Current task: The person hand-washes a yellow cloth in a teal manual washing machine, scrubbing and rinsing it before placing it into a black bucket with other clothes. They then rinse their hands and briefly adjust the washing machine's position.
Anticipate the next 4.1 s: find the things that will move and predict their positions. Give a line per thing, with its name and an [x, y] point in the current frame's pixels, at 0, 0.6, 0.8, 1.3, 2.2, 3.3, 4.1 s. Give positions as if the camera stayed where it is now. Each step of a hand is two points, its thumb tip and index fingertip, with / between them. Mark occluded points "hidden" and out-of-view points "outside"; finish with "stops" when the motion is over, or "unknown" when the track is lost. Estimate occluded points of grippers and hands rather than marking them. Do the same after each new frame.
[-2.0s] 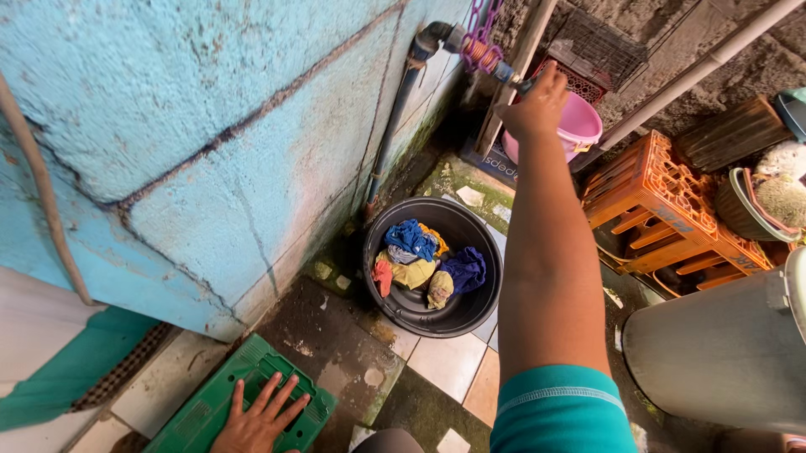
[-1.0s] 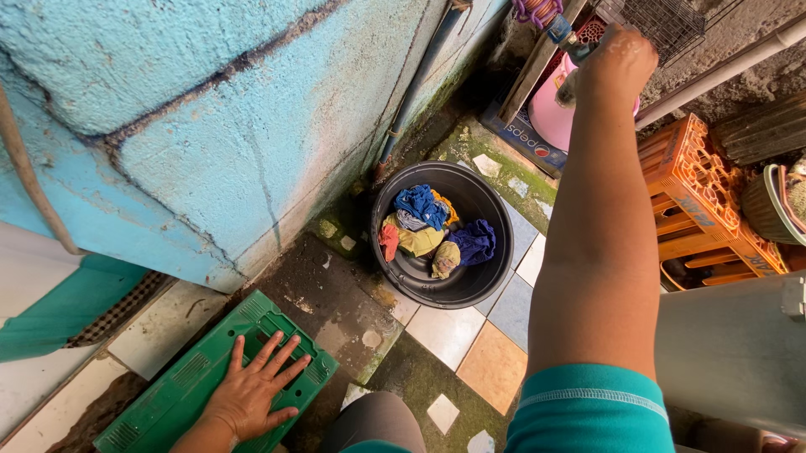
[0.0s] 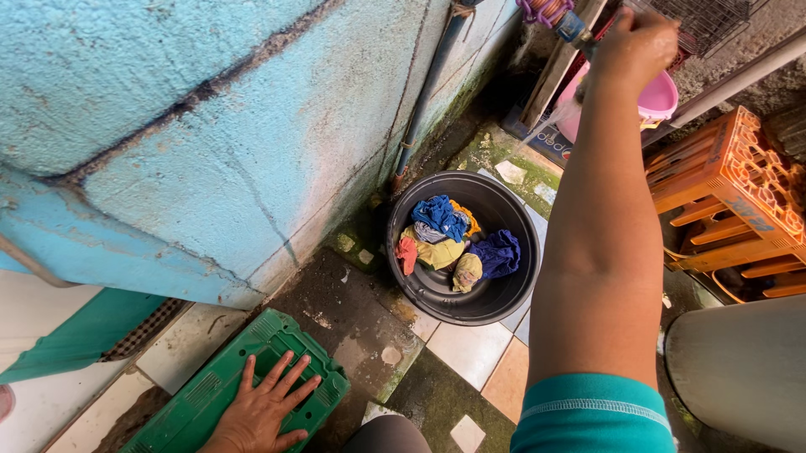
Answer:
green plastic crate: [246, 393] [246, 393] [246, 393] [246, 393] [221, 421] [229, 392] [491, 352]
left hand: [310, 435]/[315, 380] [312, 433]/[317, 379] [312, 426]/[318, 372] [312, 417]/[321, 362] [302, 415]/[311, 352] [194, 352]/[159, 363] [292, 329]/[278, 313]
right hand: [631, 10]/[623, 28] [625, 10]/[627, 28] [616, 34]/[630, 19] [465, 306]/[497, 280] [351, 368]/[370, 338] [287, 355]/[321, 336] [537, 396]/[558, 385]

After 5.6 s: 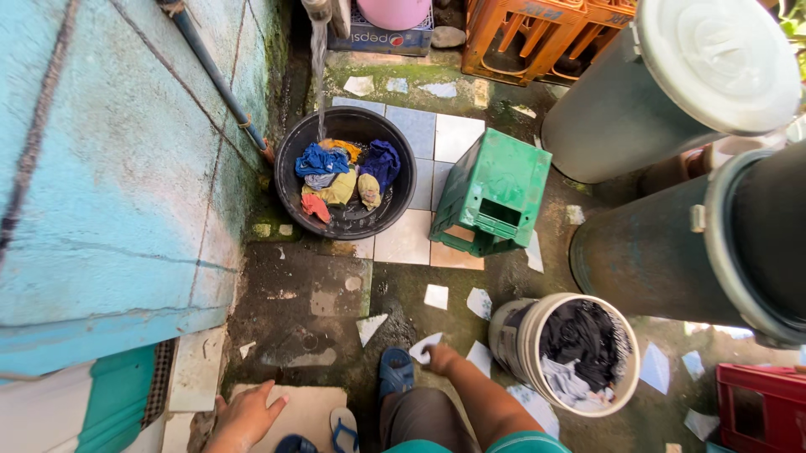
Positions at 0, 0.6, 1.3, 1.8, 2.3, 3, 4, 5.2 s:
left hand: [285, 398]/[269, 383] outside/[216, 437] outside outside outside outside outside outside
right hand: [417, 369]/[420, 352] [507, 380]/[512, 372] outside outside/[315, 433] outside outside outside outside

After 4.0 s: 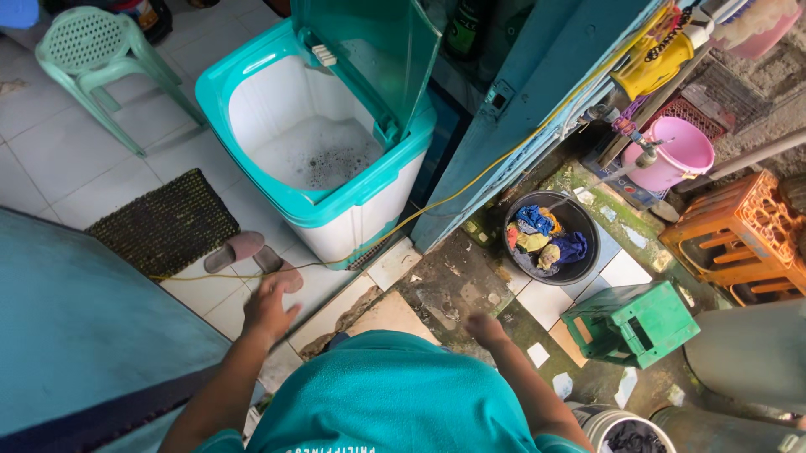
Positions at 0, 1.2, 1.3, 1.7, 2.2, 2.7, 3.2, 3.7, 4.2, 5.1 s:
teal and white washing machine: [321, 132] [321, 132] [321, 132] [307, 127] [297, 137] [298, 142] [288, 144] [289, 139] [311, 113] [339, 130]
left hand: [301, 307]/[287, 285] [298, 218]/[289, 181] [299, 218]/[288, 182] [295, 216]/[287, 181] [252, 151]/[246, 146] [257, 152]/[244, 151] [261, 154]/[252, 149] [268, 153]/[258, 149] [264, 143]/[272, 140] [258, 79]/[265, 72]
right hand: [458, 321]/[463, 318] [396, 316]/[399, 304] [392, 313]/[394, 300] [358, 266]/[357, 256] [301, 172]/[305, 158] [305, 158]/[314, 160] [315, 161]/[321, 162] [323, 156]/[328, 157] [330, 134]/[334, 134] [332, 152]/[369, 131]

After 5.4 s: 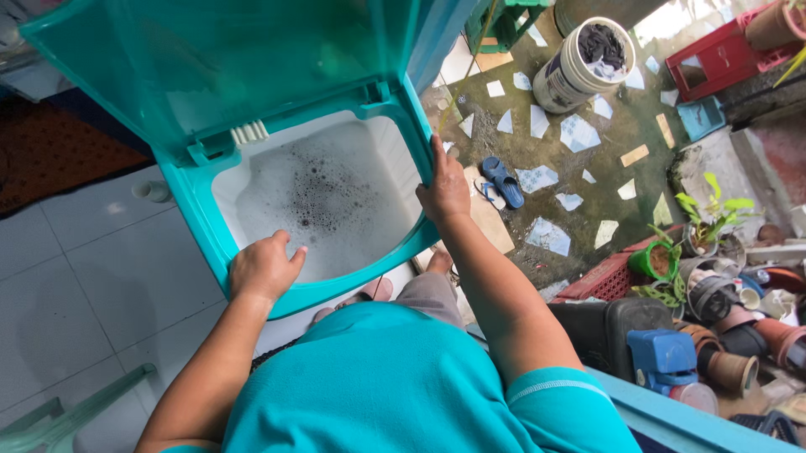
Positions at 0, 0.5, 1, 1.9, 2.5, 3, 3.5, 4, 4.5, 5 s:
teal and white washing machine: [315, 195] [311, 200] [316, 204] [326, 201] [331, 202] [331, 211] [336, 190] [316, 191] [309, 182] [344, 200]
left hand: [303, 251]/[285, 244] [298, 250]/[283, 243] [299, 249]/[284, 247] [302, 247]/[287, 244] [278, 271]/[264, 272] [290, 273]/[276, 270] [194, 220]/[188, 209] [200, 199]/[194, 180] [157, 200]/[109, 160] [275, 191]/[282, 177]
right hand: [422, 190]/[437, 134] [419, 191]/[436, 137] [418, 186]/[434, 133] [426, 189]/[445, 142] [442, 188]/[436, 171] [435, 191]/[428, 177] [442, 171]/[442, 160] [424, 190]/[430, 164] [414, 176]/[424, 142] [316, 157]/[329, 130]

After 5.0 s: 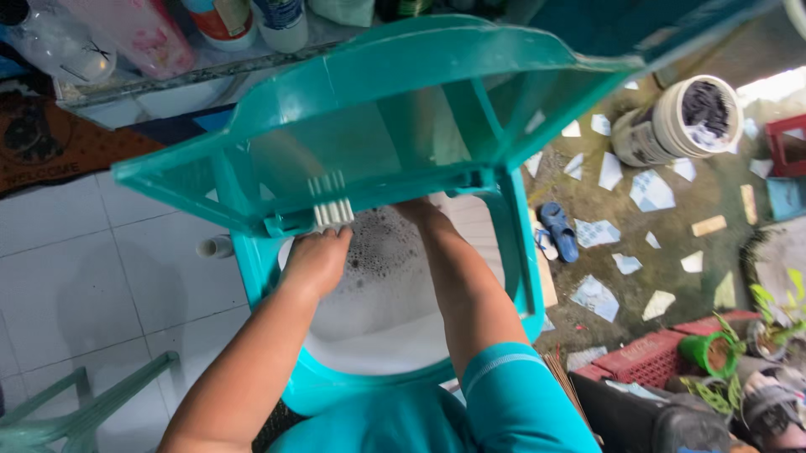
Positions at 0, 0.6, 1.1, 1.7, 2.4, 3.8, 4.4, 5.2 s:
grey drain hose: [215, 248] [215, 248] [215, 248] [215, 248] [215, 248] [227, 233] [186, 330] [267, 383]
left hand: [334, 251]/[343, 234] [351, 252]/[363, 222] [351, 252]/[366, 226] [351, 255]/[366, 228] [345, 245]/[351, 232] [248, 244]/[241, 224] [206, 336]/[203, 319] [284, 389]/[281, 372]
right hand: [377, 201]/[395, 171] [325, 273]/[331, 260] [377, 233]/[389, 224] [379, 216]/[378, 203] [351, 242]/[361, 231] [395, 270]/[392, 255] [394, 268]/[393, 258] [304, 405]/[322, 353]

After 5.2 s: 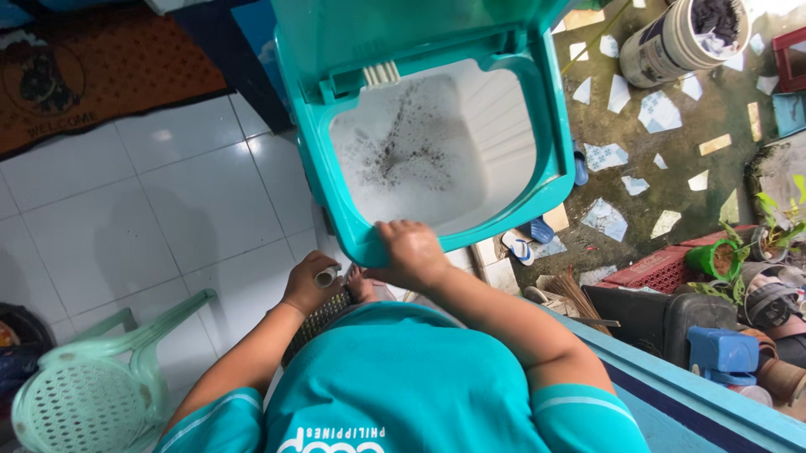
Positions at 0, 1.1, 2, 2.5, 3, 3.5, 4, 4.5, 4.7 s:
teal and white washing machine: [432, 145] [453, 157] [432, 162] [425, 151] [426, 153] [434, 154] [435, 147] [442, 155] [456, 150]
grey drain hose: [326, 277] [360, 290] [306, 244] [290, 204] [280, 194] [289, 181] [290, 184] [276, 165] [285, 144]
left hand: [341, 282]/[337, 268] [384, 281]/[373, 267] [325, 239]/[315, 228] [309, 204]/[302, 190] [293, 190]/[279, 184] [300, 171]/[287, 172] [304, 177]/[291, 171] [294, 161]/[282, 156] [296, 139]/[285, 133]
right hand: [371, 276]/[383, 230] [438, 269]/[429, 257] [504, 214]/[513, 210] [491, 209]/[498, 204] [490, 212]/[500, 209] [512, 199]/[520, 196] [510, 192]/[515, 187] [543, 148]/[557, 80] [549, 149]/[580, 80]

